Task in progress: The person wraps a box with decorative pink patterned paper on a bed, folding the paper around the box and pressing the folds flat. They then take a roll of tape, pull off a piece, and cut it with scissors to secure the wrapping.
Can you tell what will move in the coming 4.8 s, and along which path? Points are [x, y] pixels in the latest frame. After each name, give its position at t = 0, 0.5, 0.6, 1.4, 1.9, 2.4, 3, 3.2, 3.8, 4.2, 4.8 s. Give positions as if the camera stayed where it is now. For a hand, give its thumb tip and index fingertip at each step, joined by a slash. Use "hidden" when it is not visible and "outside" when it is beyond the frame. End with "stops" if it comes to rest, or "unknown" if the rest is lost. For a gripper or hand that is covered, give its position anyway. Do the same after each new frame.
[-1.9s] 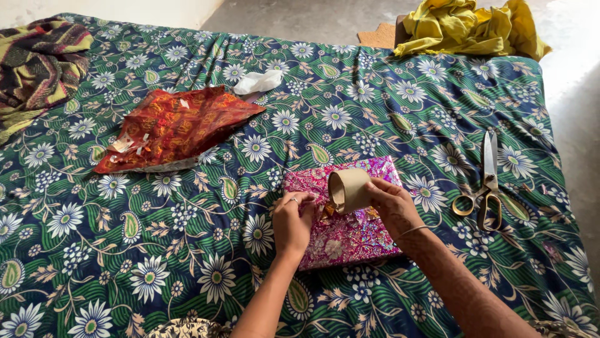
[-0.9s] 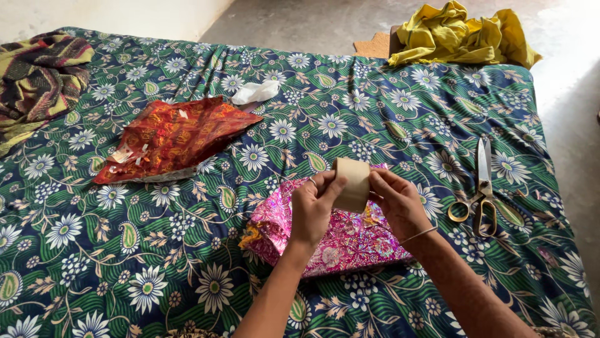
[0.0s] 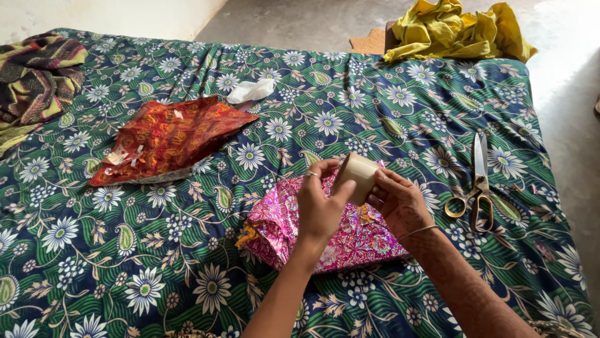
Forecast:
roll of tape: [355, 179] [348, 188] [347, 188] [347, 196] [355, 193] [370, 187] [375, 175] [374, 174] [372, 174] [369, 173] [370, 179]
left hand: [348, 180]/[336, 164] [354, 186]/[343, 165] [354, 187]/[343, 166] [353, 197]/[348, 174] [356, 202]/[360, 179] [361, 192]/[355, 181] [373, 176]/[379, 177] [366, 177]/[374, 181] [368, 183]/[366, 184] [363, 176]/[360, 183] [355, 177]/[356, 181]
right hand: [382, 174]/[372, 169] [365, 186]/[365, 175] [362, 186]/[362, 177] [367, 189]/[369, 186] [393, 174]/[388, 180] [397, 176]/[393, 181] [381, 178]/[388, 176] [378, 184]/[382, 181] [374, 192]/[375, 185] [383, 201]/[364, 189] [413, 185]/[409, 179]

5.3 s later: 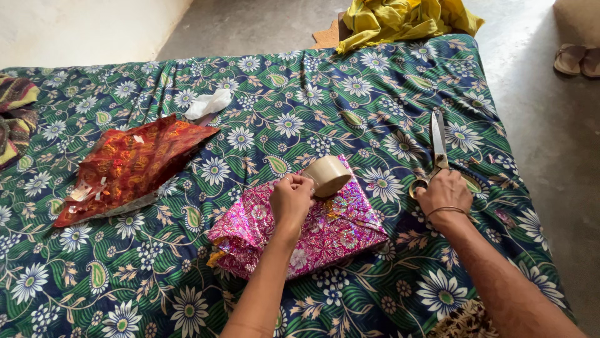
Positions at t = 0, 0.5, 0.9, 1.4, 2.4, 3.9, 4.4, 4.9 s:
roll of tape: [327, 176] [335, 177] [343, 181] [345, 181] [350, 177] [384, 182] [385, 181] [378, 179]
brass-handled scissors: [441, 161] [441, 161] [441, 161] [441, 161] [441, 161] [438, 170] [447, 172] [421, 201]
left hand: [310, 180]/[309, 182] [326, 176]/[322, 177] [312, 176]/[308, 177] [345, 181]/[322, 171] [327, 178]/[328, 171] [358, 177]/[361, 169] [365, 172]/[361, 170] [356, 175]/[354, 168]
right hand: [416, 188]/[444, 176] [332, 196]/[326, 161] [344, 196]/[336, 163] [345, 195]/[338, 166] [350, 194]/[343, 161] [422, 186]/[435, 190] [433, 177]/[434, 184] [435, 220]/[413, 243]

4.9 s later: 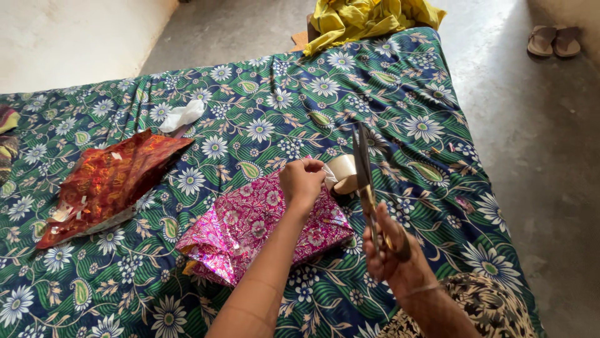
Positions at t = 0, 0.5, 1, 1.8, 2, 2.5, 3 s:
roll of tape: [344, 174] [342, 167] [347, 127] [342, 130] [343, 130] [339, 131] [336, 132]
brass-handled scissors: [367, 192] [366, 168] [370, 153] [351, 172] [346, 176] [347, 157] [346, 143]
left hand: [323, 171]/[321, 165] [330, 147]/[331, 140] [336, 113]/[337, 108] [325, 113]/[327, 108] [323, 115]/[325, 109] [322, 114]/[325, 109] [320, 116]/[321, 110]
right hand: [386, 209]/[371, 233] [388, 180]/[365, 204] [387, 173]/[361, 197] [365, 195]/[343, 223] [362, 198]/[340, 227] [368, 173]/[337, 204] [365, 157]/[338, 189]

